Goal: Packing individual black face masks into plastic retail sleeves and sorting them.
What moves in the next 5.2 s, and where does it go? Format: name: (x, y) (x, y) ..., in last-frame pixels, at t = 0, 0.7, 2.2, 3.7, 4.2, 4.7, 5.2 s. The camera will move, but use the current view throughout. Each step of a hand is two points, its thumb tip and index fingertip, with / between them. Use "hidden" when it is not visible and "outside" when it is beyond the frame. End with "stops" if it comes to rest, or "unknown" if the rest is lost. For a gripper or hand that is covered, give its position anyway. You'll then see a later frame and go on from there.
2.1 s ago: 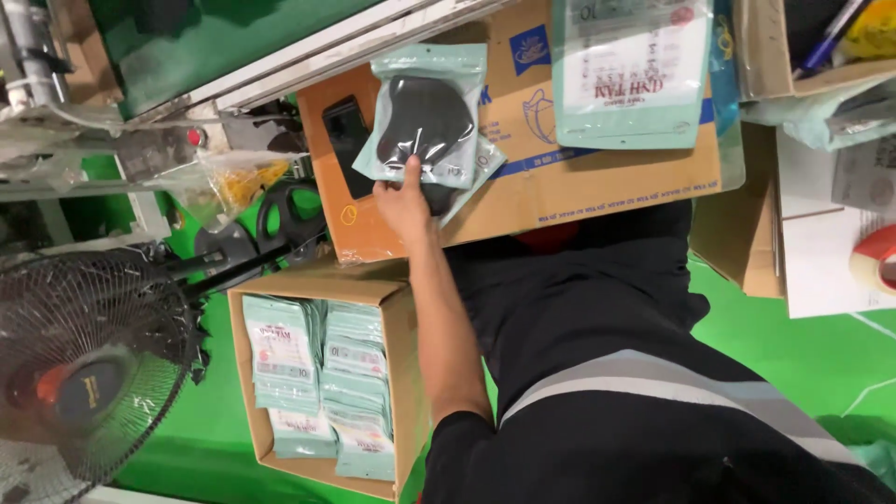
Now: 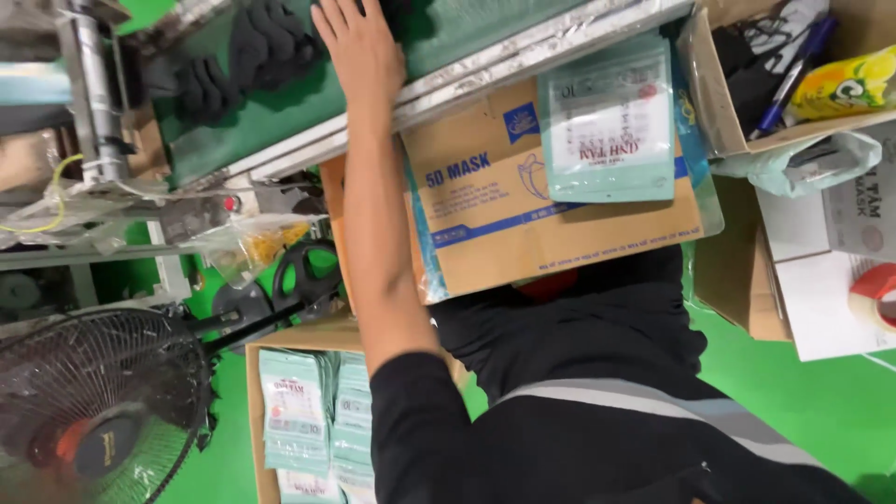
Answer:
stack of black face masks: (381, 17) (462, 209) (469, 240) (534, 232) (527, 266) hidden hidden
mint green plastic mask sleeve: (609, 123) (609, 123) (605, 174) (527, 210) (510, 269) (495, 326) (501, 335)
left hand: (399, 33)/outside (440, 245)/(422, 201) (443, 262)/(412, 240) (477, 281)/(492, 273) (474, 304)/(476, 292) (480, 348)/(464, 326) (473, 347)/(466, 336)

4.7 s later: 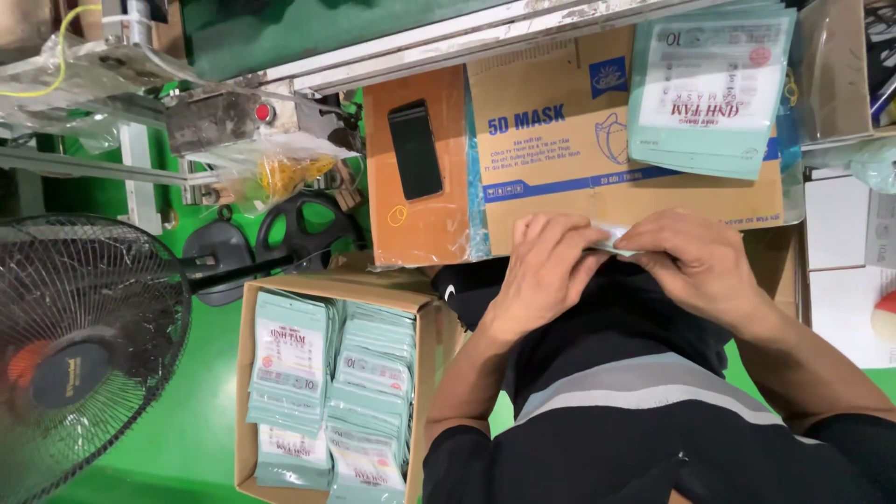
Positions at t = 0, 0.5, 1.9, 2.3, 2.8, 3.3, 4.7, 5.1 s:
mint green plastic mask sleeve: (613, 239) (617, 251) (458, 128) stops
stack of black face masks: hidden hidden outside (622, 109) (549, 180) (561, 174) (646, 205) (646, 213)
mint green plastic mask sleeve: (707, 84) (707, 84) (707, 84) (707, 84) (707, 84) (707, 84) (645, 122) (649, 142)
left hand: (602, 259)/(597, 227) (586, 261)/(588, 244) outside (563, 151)/(577, 93) (553, 205)/(522, 159) (552, 215)/(531, 164) (618, 202)/(621, 193) (617, 217)/(608, 193)
right hand: (631, 249)/(626, 238) (645, 246)/(627, 234) (532, 211)/(527, 165) (605, 125)/(651, 55) (562, 218)/(570, 128) (553, 217)/(592, 123) (683, 149)/(690, 140) (697, 185)/(744, 126)

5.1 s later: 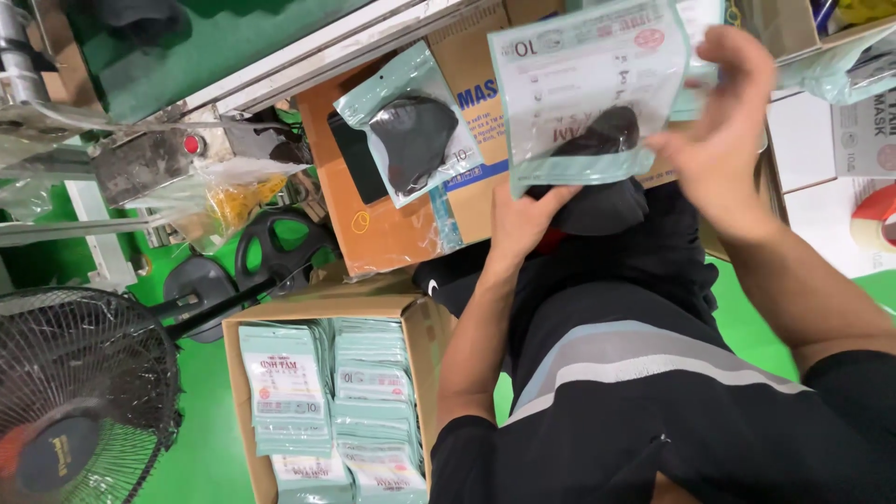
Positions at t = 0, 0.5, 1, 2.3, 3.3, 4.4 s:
stack of black face masks: (595, 175) (594, 118) (582, 178) (590, 211) (476, 104) (458, 120)
mint green plastic mask sleeve: (591, 95) (602, 75) (567, 169) (589, 191) (473, 85) (454, 106)
stack of black face masks: hidden hidden hidden hidden outside (545, 155)
left hand: (575, 180)/(563, 156) (551, 166)/(553, 160) (540, 190)/(541, 174) (532, 217)/(529, 203) outside (539, 191)/(505, 125)
right hand: (639, 136)/(677, 62) (588, 155)/(586, 126) (602, 219)/(609, 175) (608, 170)/(604, 164) (487, 168)/(474, 120) (553, 186)/(561, 94)

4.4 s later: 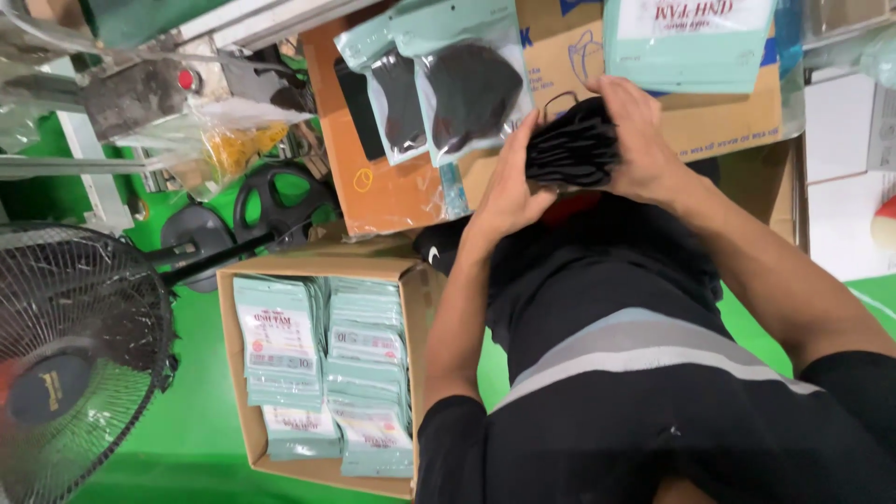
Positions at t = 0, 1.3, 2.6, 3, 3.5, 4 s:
stack of black face masks: (573, 146) (643, 122) (676, 150) (671, 128) (665, 223) hidden
mint green plastic mask sleeve: (689, 21) (650, 7) (741, 7) (677, 73) (649, 199) (662, 244)
left hand: (558, 181)/(530, 106) (609, 122)/(612, 117) (640, 165)/(638, 149) (581, 169)/(598, 155) (616, 206)/(623, 193) (642, 234)/(651, 220)
right hand: (573, 176)/(597, 77) (699, 61)/(707, 50) (706, 103)/(723, 45) (645, 163)/(635, 138) (679, 212)/(694, 165) (676, 206)/(671, 198)

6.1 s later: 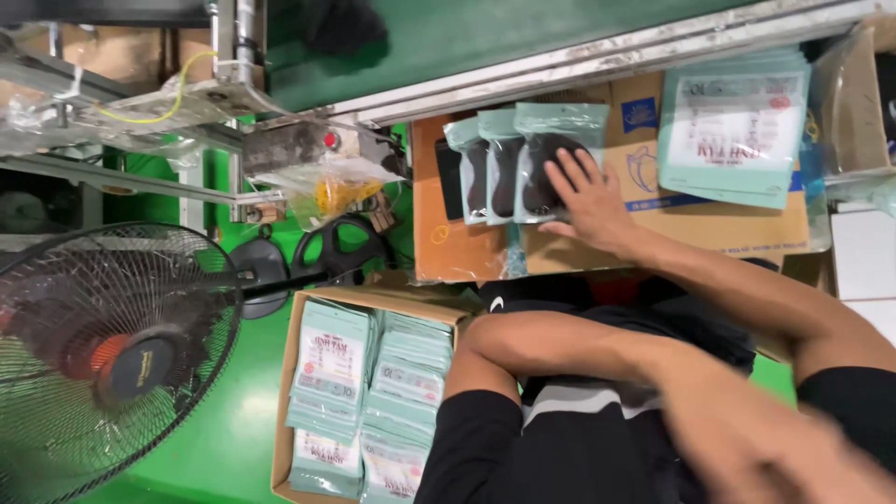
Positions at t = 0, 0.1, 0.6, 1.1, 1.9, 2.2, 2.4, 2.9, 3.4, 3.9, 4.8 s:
stack of black face masks: hidden hidden hidden (405, 5) outside outside (659, 7) (647, 189) (709, 215) (713, 219) (721, 185)
mint green plastic mask sleeve: (732, 133) (732, 133) (732, 133) (732, 133) (732, 133) (732, 133) (732, 133) (727, 146) (729, 143) (750, 154) (725, 169)
left hand: outside outside (664, 184)/(690, 149) (417, 25)/(414, 1) (594, 42)/outside (612, 21)/outside (622, 47)/(617, 12) (606, 201)/(605, 188) (672, 214)/(673, 215) (679, 213)/(670, 201) (630, 206)/(651, 198)
right hand: (546, 226)/(549, 166) (556, 220)/(564, 155) (599, 233)/(598, 198) (688, 245)/(693, 219) (616, 36)/outside (611, 42)/outside (639, 62)/outside (743, 208)/(737, 192) (747, 183)/(758, 185) (735, 212)/(747, 205) (656, 236)/(652, 230)

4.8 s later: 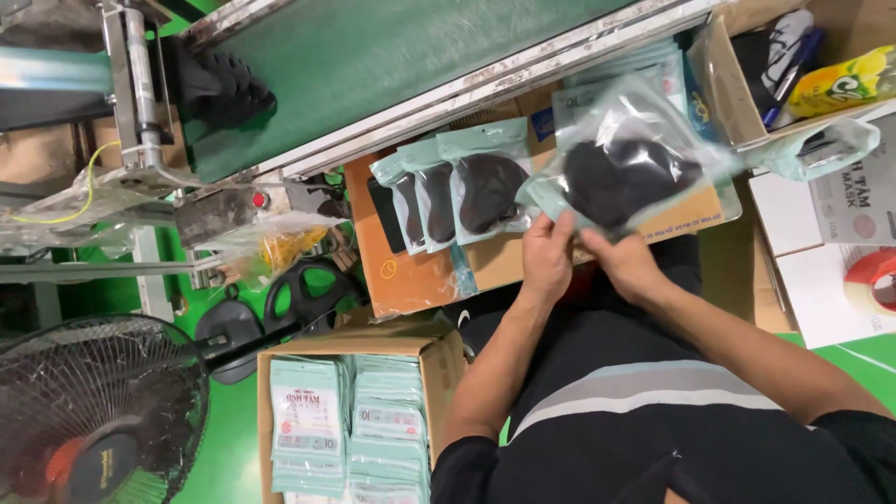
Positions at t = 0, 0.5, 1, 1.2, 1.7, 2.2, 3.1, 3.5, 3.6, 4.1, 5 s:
stack of black face masks: (627, 178) (633, 258) (627, 264) (625, 266) (620, 271) (613, 267) (530, 152) stops
mint green plastic mask sleeve: (630, 161) (625, 231) (616, 257) (623, 254) (616, 253) (603, 249) (526, 142) stops
left hand: (553, 213)/(572, 202) (611, 250)/(595, 218) (598, 260)/(593, 249) (593, 258)/(591, 246) (585, 260)/(582, 249) (563, 263)/(556, 247) (429, 339)/(389, 313) (398, 362)/(360, 325) (403, 350)/(368, 311) (391, 372)/(359, 316) (373, 153)/(365, 152)
right hand: (591, 234)/(587, 229) (643, 229)/(642, 214) (630, 251)/(630, 246) (644, 246)/(636, 238) (631, 243)/(632, 236) (629, 231)/(637, 229) (527, 203)/(544, 144) (515, 237)/(511, 190) (518, 240)/(513, 193) (529, 249)/(520, 210) (541, 243)/(543, 237)

